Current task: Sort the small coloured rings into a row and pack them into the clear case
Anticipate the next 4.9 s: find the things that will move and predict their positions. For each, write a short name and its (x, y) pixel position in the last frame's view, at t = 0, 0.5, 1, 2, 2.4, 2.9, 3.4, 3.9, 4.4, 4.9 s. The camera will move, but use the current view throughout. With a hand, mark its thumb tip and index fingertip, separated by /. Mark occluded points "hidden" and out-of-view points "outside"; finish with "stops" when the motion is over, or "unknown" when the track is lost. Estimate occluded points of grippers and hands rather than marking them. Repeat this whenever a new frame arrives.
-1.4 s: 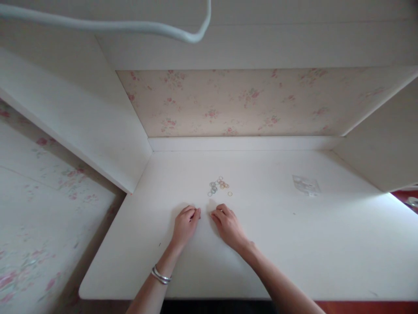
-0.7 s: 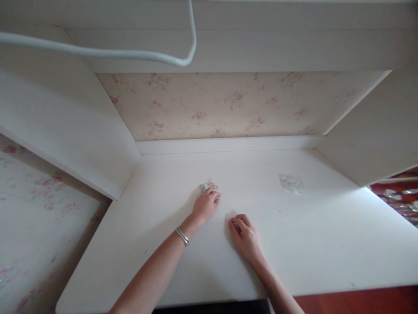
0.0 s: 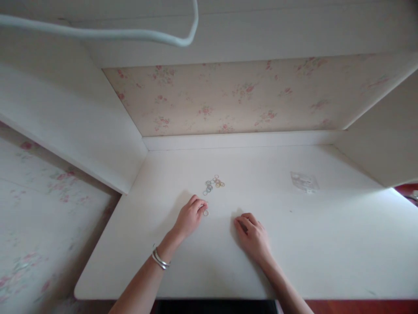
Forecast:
small yellow ring: hidden hidden hidden (217, 184) (220, 185) (225, 186) (216, 196) (200, 206) (201, 207) hidden
left hand: (205, 205)/(207, 207) (205, 214)/(207, 217) (205, 214)/(206, 216) (189, 202)/(190, 203) (187, 201)/(189, 201) (188, 201)/(189, 202) (188, 201)/(190, 202) (189, 201)/(190, 202) (191, 202)/(192, 204) (223, 198)/(225, 197)
right hand: (237, 221)/(235, 222) (237, 221)/(234, 221) (238, 218)/(235, 220) (219, 188)/(218, 191) (224, 186)/(221, 188) (227, 186)/(225, 188) (219, 196)/(217, 197) (205, 209)/(202, 210) (219, 216)/(216, 215) (244, 211)/(236, 213)

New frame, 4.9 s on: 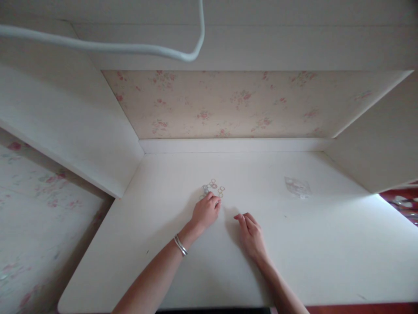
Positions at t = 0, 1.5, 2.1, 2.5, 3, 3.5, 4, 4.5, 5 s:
small yellow ring: (221, 196) (201, 213) (198, 212) (198, 212) hidden hidden hidden hidden hidden
small yellow ring: (220, 190) (220, 190) (219, 191) (210, 209) (197, 212) stops
small pink ring: (223, 188) (223, 188) (223, 188) (223, 188) (223, 188) (223, 188) (222, 191) (211, 208) (207, 212)
left hand: (220, 203)/(222, 203) (198, 216)/(201, 215) (190, 213)/(193, 213) stops
right hand: (241, 217)/(233, 219) (237, 217)/(232, 214) (220, 197)/(217, 196) (212, 209)/(210, 212) (201, 213)/(199, 216) (216, 209)/(214, 209) (223, 194)/(221, 195) (213, 208)/(211, 210) (211, 213)/(209, 215)

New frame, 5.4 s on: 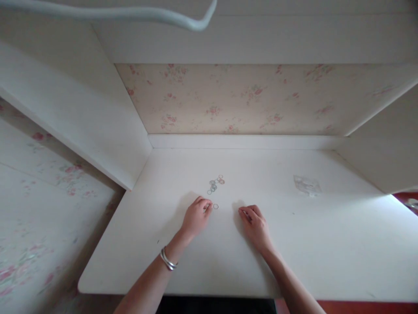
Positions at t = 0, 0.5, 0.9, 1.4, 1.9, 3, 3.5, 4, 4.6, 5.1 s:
small pink ring: hidden (222, 179) (222, 179) (220, 181) (218, 204) (218, 207) (216, 205) (216, 205) hidden hidden
small pink ring: hidden hidden hidden hidden hidden hidden (222, 182) (220, 181) (215, 205) (215, 206)
left hand: (211, 205)/(213, 205) (224, 184)/(224, 184) (222, 182)/(222, 186) (221, 183)/(222, 184) (216, 206)/(218, 207) (217, 208)/(219, 210) (201, 214)/(204, 212) (195, 222)/(197, 221) (196, 223)/(198, 223) (196, 224)/(199, 224)
right hand: (241, 211)/(238, 210) (244, 210)/(239, 209) (246, 209)/(241, 208) (246, 209)/(241, 208) (244, 209)/(239, 209) (244, 210)/(239, 209) (233, 192)/(229, 189) (222, 183)/(220, 185) (220, 207)/(215, 207) (219, 209)/(214, 207)

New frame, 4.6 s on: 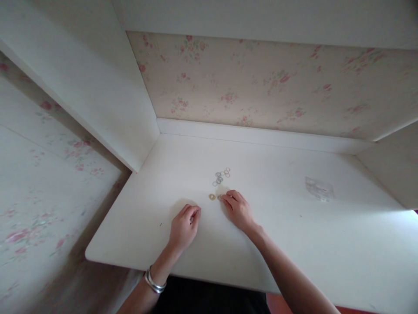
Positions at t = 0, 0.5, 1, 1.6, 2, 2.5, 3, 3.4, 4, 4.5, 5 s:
small pink ring: (227, 174) (227, 174) (227, 174) (230, 175) (228, 174) (222, 193) (222, 197) (220, 197) (220, 197) hidden hidden
small pink ring: hidden hidden hidden hidden hidden (229, 172) (229, 172) (229, 172) (229, 177) (219, 196) (219, 196)
left hand: (199, 212)/(202, 212) (200, 213)/(202, 213) (200, 212)/(203, 212) (229, 179)/(229, 179) (229, 177)/(228, 179) (221, 194)/(222, 195) (222, 199)/(223, 200) (202, 198)/(201, 198) (199, 200)/(199, 201) stops
right hand: (224, 200)/(220, 199) (223, 201)/(218, 199) (233, 201)/(228, 199) (253, 207)/(246, 206) (253, 207)/(247, 206) (251, 208)/(245, 208) (251, 208)/(245, 208) (244, 202)/(239, 201) (232, 179)/(230, 181) (224, 197)/(220, 199) (231, 199)/(227, 199)

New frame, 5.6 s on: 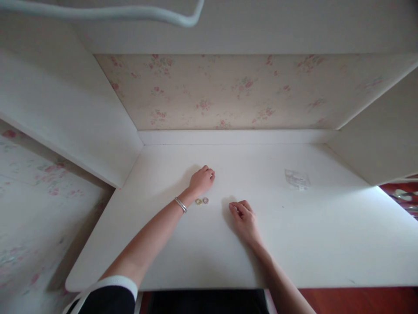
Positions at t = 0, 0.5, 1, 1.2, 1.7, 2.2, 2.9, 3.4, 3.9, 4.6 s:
small pink ring: (214, 173) (213, 173) (206, 197) (207, 201) (207, 201) (206, 201) (206, 201) (206, 201) (206, 201) hidden
small blue-grey ring: hidden hidden hidden hidden hidden hidden (204, 186) (212, 192) (212, 201) (213, 201)
left hand: (213, 175)/(213, 176) (213, 175)/(213, 178) (205, 197)/(207, 198) (205, 202)/(207, 203) (206, 203)/(207, 203) (187, 212)/(188, 211) (185, 211)/(188, 212) (186, 212)/(189, 213) (187, 212)/(189, 213) (201, 191)/(203, 192)
right hand: (232, 206)/(228, 207) (234, 205)/(229, 206) (232, 206)/(228, 208) (232, 207)/(228, 208) (232, 207)/(228, 208) (227, 206)/(224, 208) (206, 188)/(205, 190) (214, 194)/(211, 194) (218, 205)/(214, 204) (230, 210)/(226, 210)

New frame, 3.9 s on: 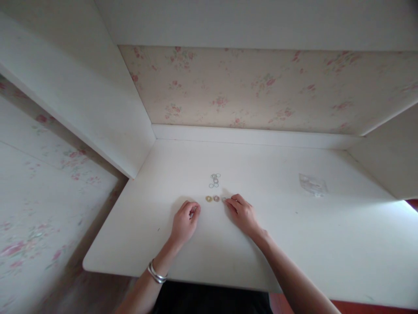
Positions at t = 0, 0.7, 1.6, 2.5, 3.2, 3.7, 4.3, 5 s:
small blue-grey ring: (211, 186) (211, 186) (225, 200) (223, 198) (223, 198) (223, 198) hidden hidden
small blue-grey ring: (216, 185) (216, 185) (216, 185) (216, 185) (216, 185) (223, 189) (223, 198) (224, 198)
left hand: (199, 207)/(200, 208) (212, 188)/(214, 189) (227, 201)/(227, 203) (197, 197)/(198, 197) (195, 198)/(197, 199) (196, 198)/(198, 199) (196, 199)/(199, 200) (215, 188)/(219, 188)
right hand: (229, 203)/(225, 202) (243, 210)/(237, 209) (243, 209)/(238, 208) (231, 207)/(227, 204) (220, 187)/(218, 188) (224, 189)/(222, 191) (227, 200)/(224, 202) (241, 205)/(237, 206)

